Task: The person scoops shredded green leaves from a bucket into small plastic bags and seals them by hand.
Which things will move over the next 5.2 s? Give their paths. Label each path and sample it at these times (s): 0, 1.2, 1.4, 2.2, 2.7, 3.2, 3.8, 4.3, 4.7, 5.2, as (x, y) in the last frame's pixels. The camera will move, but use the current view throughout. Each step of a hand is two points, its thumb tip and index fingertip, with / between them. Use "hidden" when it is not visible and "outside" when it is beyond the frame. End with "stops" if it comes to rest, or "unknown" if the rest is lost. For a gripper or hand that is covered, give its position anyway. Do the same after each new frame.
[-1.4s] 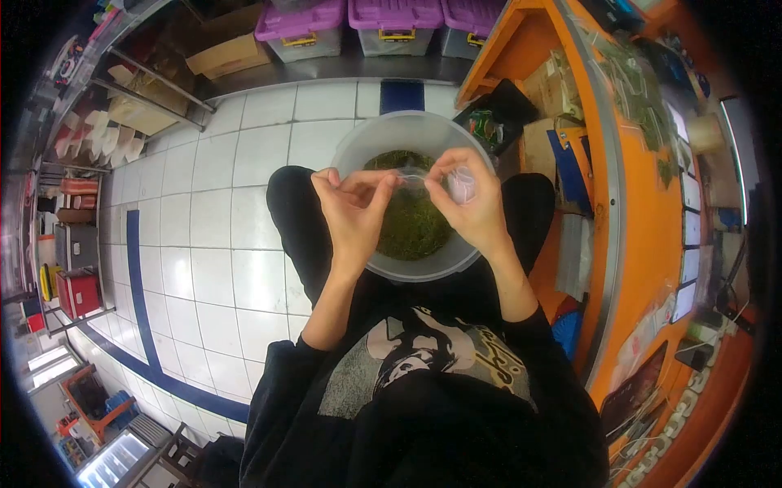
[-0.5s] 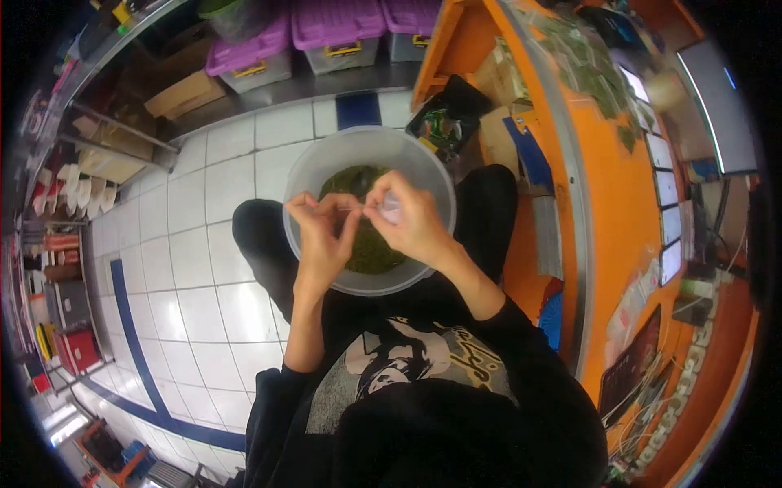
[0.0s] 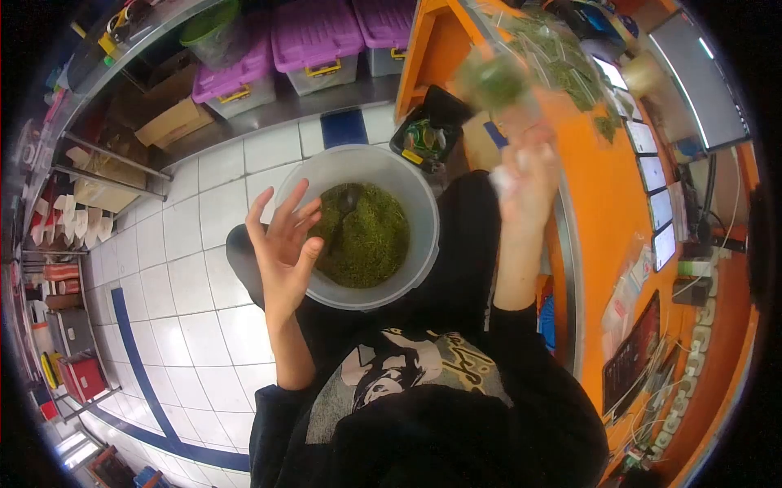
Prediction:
stack of empty plastic bags: (505, 181) (372, 244) (367, 244) (360, 252) (369, 260) (375, 239) (341, 223) (340, 237) (339, 244) (392, 185)
small clear plastic bag: hidden hidden hidden (332, 253) (345, 258) (350, 234) (317, 235) (244, 260) (236, 262) (275, 257)
metal spoon: (347, 204) (347, 204) (347, 204) (347, 204) (347, 204) (347, 204) (333, 210) (324, 215) (317, 218) (363, 173)
left hand: (326, 241)/(271, 186) (352, 250)/(349, 241) (355, 251)/(351, 243) (322, 237)/(299, 236) (340, 254)/(329, 253) (350, 244)/(342, 240) (328, 247)/(311, 206) (228, 253)/(222, 239) (227, 265)/(215, 245) (283, 252)/(262, 232)
right hand: (507, 140)/(514, 131) (346, 270)/(355, 239) (343, 273)/(352, 239) (337, 256)/(349, 241) (350, 262)/(350, 253) (365, 232)/(364, 222) (329, 227)/(324, 217) (333, 233)/(329, 231) (306, 224)/(311, 223) (360, 150)/(363, 159)

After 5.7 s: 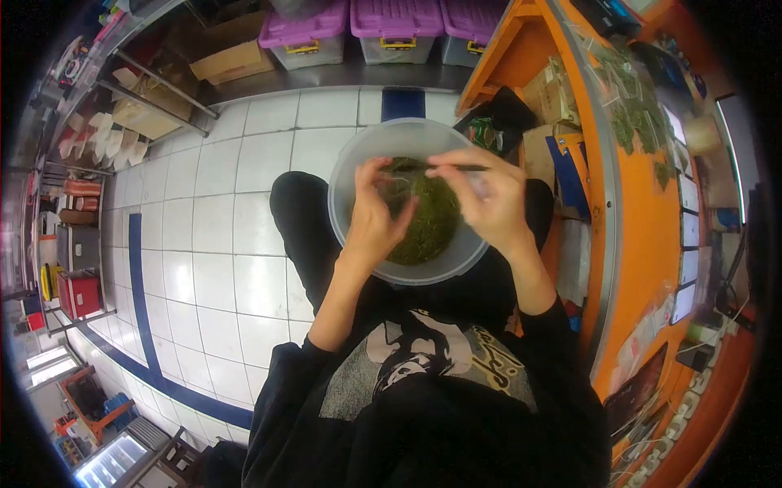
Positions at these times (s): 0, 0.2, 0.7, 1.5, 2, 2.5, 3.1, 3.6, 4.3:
stack of empty plastic bags: (479, 185) (474, 189) (454, 208) (455, 203) (444, 210) (470, 216) (504, 227) (447, 222) (450, 213)
small clear plastic bag: (397, 195) (393, 198) (417, 221) (416, 212) (418, 217) (431, 225) hidden hidden hidden
left hand: (414, 200)/(383, 159) (406, 195)/(379, 163) (410, 211)/(391, 181) (401, 200)/(369, 186) (409, 207)/(384, 184) (421, 209)/(387, 178) (455, 225)/(450, 199) (428, 225)/(427, 213) (400, 199)/(382, 186)
right hand: (445, 170)/(444, 161) (449, 193)/(443, 162) (432, 208)/(435, 203) (434, 199)/(446, 187) (425, 206)/(435, 194) (453, 219)/(463, 212) (528, 194)/(522, 172) (432, 214)/(455, 174) (417, 207)/(433, 186)

